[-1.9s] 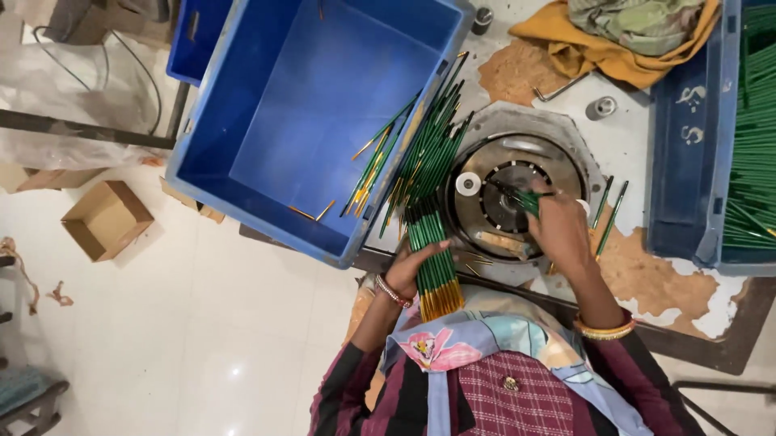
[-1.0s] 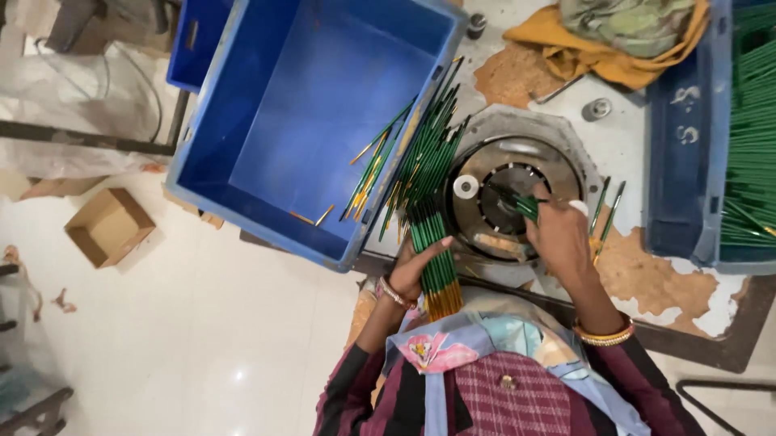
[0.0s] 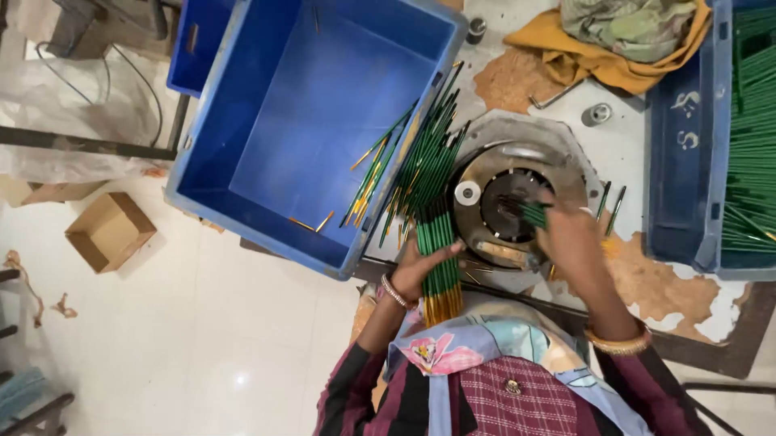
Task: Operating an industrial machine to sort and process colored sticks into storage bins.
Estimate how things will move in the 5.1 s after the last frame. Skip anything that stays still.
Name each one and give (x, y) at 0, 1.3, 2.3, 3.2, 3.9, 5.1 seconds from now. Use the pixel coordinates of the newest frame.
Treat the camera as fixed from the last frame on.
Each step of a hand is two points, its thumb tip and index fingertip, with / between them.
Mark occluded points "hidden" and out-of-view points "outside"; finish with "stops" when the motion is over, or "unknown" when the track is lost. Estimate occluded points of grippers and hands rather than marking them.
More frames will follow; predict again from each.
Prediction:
small bunch of green paintbrushes: (536, 216) (554, 242) (546, 237) (531, 211) (598, 203) (550, 237)
left hand: (454, 250)/(451, 234) (467, 272)/(467, 254) (457, 267)/(459, 255) (444, 245)/(444, 242) (437, 246)/(435, 232) (473, 276)/(474, 251)
right hand: (542, 229)/(549, 213) (531, 240)/(533, 229) (506, 237)/(506, 224) (531, 220)/(536, 194) (602, 206)/(621, 184) (515, 244)/(505, 239)

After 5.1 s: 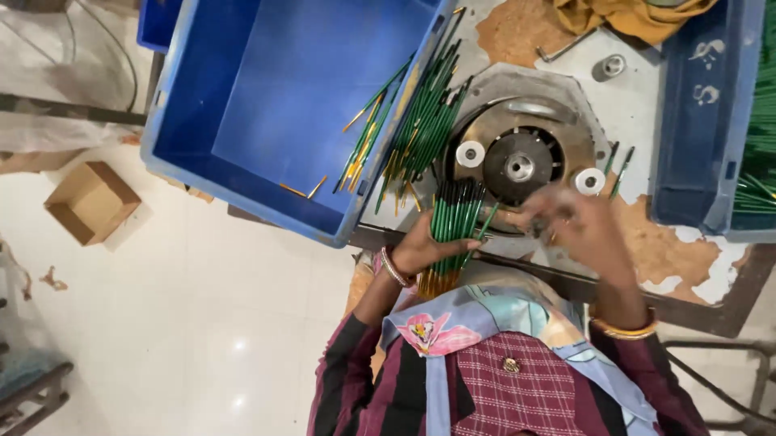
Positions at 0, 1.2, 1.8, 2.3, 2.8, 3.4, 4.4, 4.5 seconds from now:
bundle of green paintbrushes with gold ferrules: (450, 235) (436, 232) (430, 224) (432, 239) (431, 230) (437, 233) (439, 233) (448, 235)
small bunch of green paintbrushes: (560, 216) (568, 228) (529, 177) (557, 255) (537, 175) (548, 210) (498, 210) (492, 230)
left hand: (476, 254)/(478, 228) (456, 236)/(452, 220) (449, 225)/(450, 209) (454, 239)/(452, 224) (449, 222)/(451, 214) (464, 242)/(462, 226) (466, 243)/(464, 229) (470, 241)/(471, 224)
right hand: (522, 222)/(512, 217) (543, 195)/(533, 194) (530, 169)/(542, 168) (522, 195)/(524, 173) (540, 185)/(543, 173) (523, 211)/(523, 200) (498, 219)/(502, 209) (493, 230)/(494, 220)

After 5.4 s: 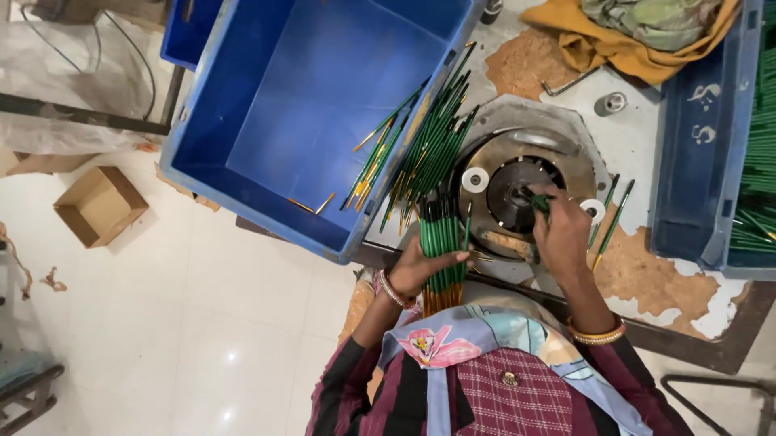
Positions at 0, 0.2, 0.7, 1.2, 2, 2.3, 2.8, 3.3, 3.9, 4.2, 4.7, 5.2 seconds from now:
bundle of green paintbrushes with gold ferrules: (441, 252) (447, 243) (452, 250) (432, 250) (432, 241) (434, 245) (461, 243) (439, 241) (452, 244) (428, 244) (433, 245) (435, 247)
small bunch of green paintbrushes: (541, 203) (567, 242) (534, 257) (534, 201) (571, 210) (532, 198) (512, 245) (546, 195) (534, 230) (605, 226) (533, 196) (566, 236)
left hand: (462, 253)/(463, 236) (470, 253)/(472, 239) (475, 261)/(480, 239) (445, 238)/(447, 226) (455, 236)/(453, 222) (446, 236)/(448, 224) (476, 252)/(475, 230) (455, 231)/(457, 222) (477, 260)/(477, 242) (449, 237)/(449, 225) (447, 240)/(448, 228) (460, 245)/(456, 231)
right hand: (540, 208)/(538, 187) (555, 218)/(549, 207) (541, 259)/(535, 242) (535, 207)/(530, 185) (563, 218)/(553, 198) (535, 208)/(531, 182) (510, 244)/(513, 228) (546, 204)/(562, 203) (522, 228)/(530, 217) (551, 217)/(555, 201) (531, 208)/(526, 188) (526, 234)/(529, 228)

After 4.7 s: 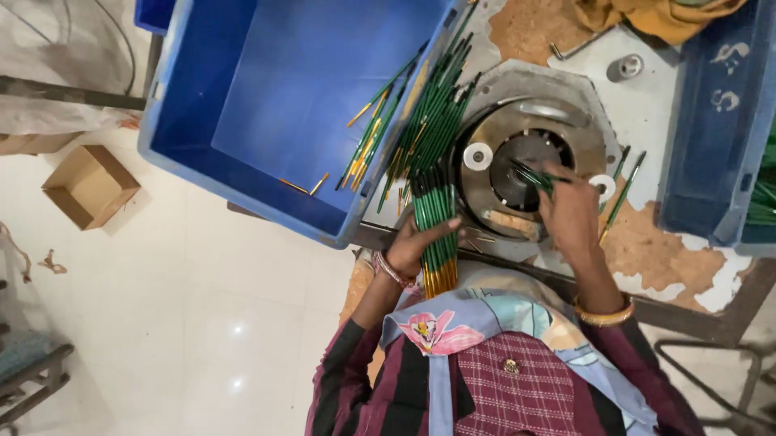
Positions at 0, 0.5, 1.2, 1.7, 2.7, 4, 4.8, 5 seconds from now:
small bunch of green paintbrushes: (541, 182) (576, 225) (540, 205) (628, 220) (544, 229) (540, 189) (525, 229) (562, 202)
left hand: (450, 227)/(451, 216) (463, 233)/(459, 219) (458, 236)/(456, 226) (462, 228)/(462, 219) (468, 234)/(465, 215) (453, 225)/(454, 214) (469, 241)/(468, 224) (455, 228)/(454, 215)
right hand: (538, 195)/(534, 173) (534, 223)/(537, 216) (539, 199)/(535, 182) (572, 214)/(563, 200) (534, 231)/(530, 213) (542, 202)/(549, 176) (512, 234)/(519, 224) (556, 201)/(562, 183)

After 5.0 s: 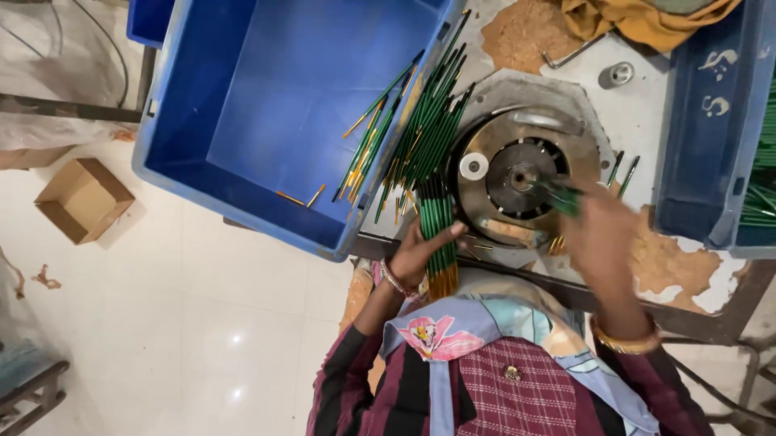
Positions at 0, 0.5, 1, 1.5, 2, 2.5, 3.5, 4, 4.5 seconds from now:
bundle of green paintbrushes with gold ferrules: (438, 239) (440, 236) (450, 243) (431, 238) (452, 239) (433, 238) (432, 239) (454, 242) (432, 234)
small bunch of green paintbrushes: (565, 200) (545, 197) (521, 242) (530, 188) (503, 248) (535, 190) (534, 193) (503, 245) (536, 195)
left hand: (456, 228)/(455, 214) (456, 235)/(457, 226) (469, 245)/(468, 223) (447, 226)/(446, 212) (468, 243)/(465, 225) (448, 230)/(447, 217) (446, 231)/(446, 218) (472, 256)/(469, 233) (450, 231)/(450, 216)
right hand: (559, 199)/(565, 181) (544, 202)/(541, 178) (516, 246)/(520, 229) (531, 195)/(533, 171) (506, 252)/(503, 226) (535, 200)/(540, 173) (533, 203)/(538, 177) (505, 256)/(497, 227) (535, 208)/(543, 181)

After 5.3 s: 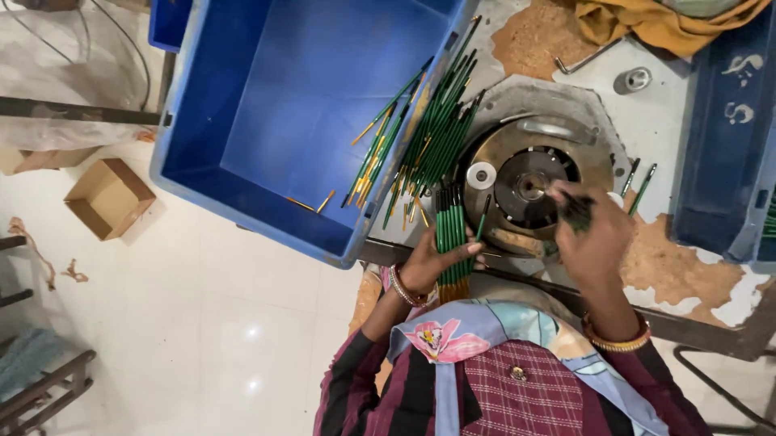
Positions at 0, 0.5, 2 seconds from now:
small bunch of green paintbrushes: (575, 212) (647, 220) (566, 222)
left hand: (477, 247)/(472, 233) (455, 232)/(456, 217) (480, 254)/(477, 230)
right hand: (561, 206)/(565, 193) (600, 199)/(614, 196) (531, 205)/(536, 208)

